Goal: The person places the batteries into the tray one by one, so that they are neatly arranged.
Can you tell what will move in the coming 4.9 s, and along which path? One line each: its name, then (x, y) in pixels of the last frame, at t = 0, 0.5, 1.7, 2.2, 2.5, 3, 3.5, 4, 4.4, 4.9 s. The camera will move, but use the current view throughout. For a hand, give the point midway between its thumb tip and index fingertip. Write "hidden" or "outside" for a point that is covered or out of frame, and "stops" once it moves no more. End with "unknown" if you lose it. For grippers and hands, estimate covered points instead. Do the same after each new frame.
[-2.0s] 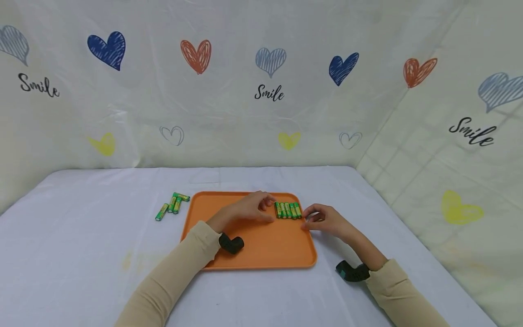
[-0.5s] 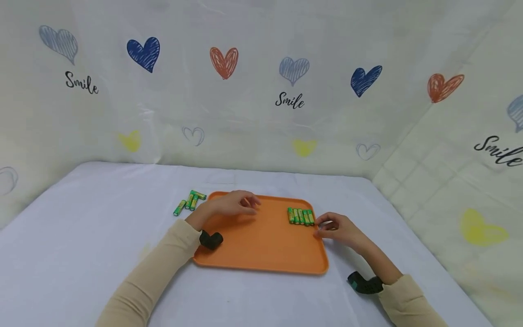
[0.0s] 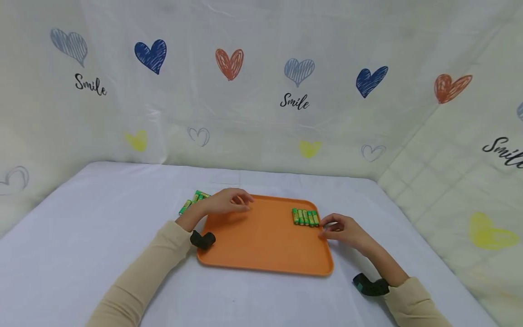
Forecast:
green and yellow battery: (186, 207) (186, 207) (186, 207) (186, 207) (186, 207) (186, 208) (186, 208) (189, 204) (198, 201) (206, 200)
left hand: (258, 207) (248, 203) (205, 201) (196, 207) (194, 208) (194, 209) (194, 209) (197, 206) (205, 202) (214, 202)

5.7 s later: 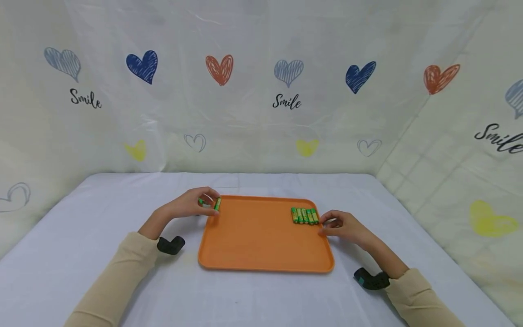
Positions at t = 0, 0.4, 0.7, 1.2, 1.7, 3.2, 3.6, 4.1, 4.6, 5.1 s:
green and yellow battery: (217, 204) (225, 204) (232, 203) (243, 204) (257, 206) (285, 212) (287, 213) stops
left hand: (225, 207) (233, 206) (239, 206) (251, 207) (265, 209) (294, 215) (295, 217) stops

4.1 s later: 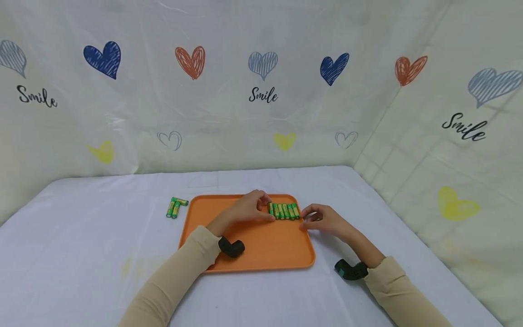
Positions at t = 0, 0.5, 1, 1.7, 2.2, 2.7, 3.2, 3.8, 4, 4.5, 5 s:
left hand: (280, 212) (280, 213) (279, 212) (268, 215) (261, 216) (244, 211) (228, 204) (206, 205) (197, 206) (183, 207) (178, 206)

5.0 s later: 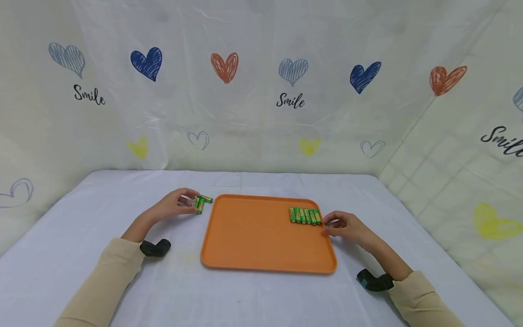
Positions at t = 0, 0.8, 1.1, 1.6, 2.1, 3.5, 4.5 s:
green and yellow battery: (196, 203) (195, 206) (194, 206) (195, 205) (200, 201) (232, 194) (256, 197)
left hand: (204, 203) (203, 206) (202, 207) (203, 206) (208, 202) (239, 196) (264, 199)

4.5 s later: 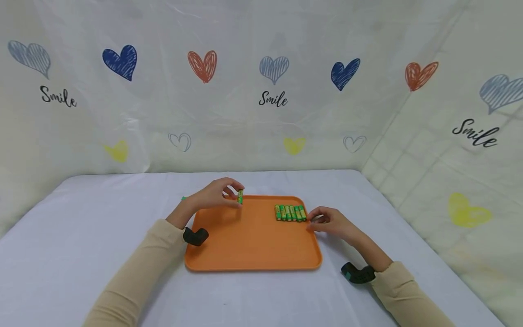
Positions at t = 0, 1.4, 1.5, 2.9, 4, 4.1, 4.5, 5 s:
green and yellow battery: (240, 197) (268, 210) (269, 210) stops
left hand: (248, 198) (276, 211) (278, 212) (282, 212) (273, 209) (271, 208) (269, 205) (259, 202)

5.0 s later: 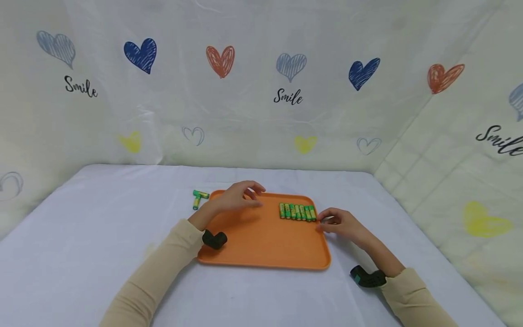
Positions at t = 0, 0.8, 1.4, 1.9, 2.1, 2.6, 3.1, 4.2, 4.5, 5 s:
green and yellow battery: (196, 203) (196, 203) (196, 203) (196, 203) (196, 203) (196, 203) (196, 201) (200, 197) (203, 197) (211, 194)
left hand: (270, 200) (243, 194) (229, 197) (218, 194) (213, 195) (206, 200) (204, 202) (207, 199) (211, 198) (218, 196)

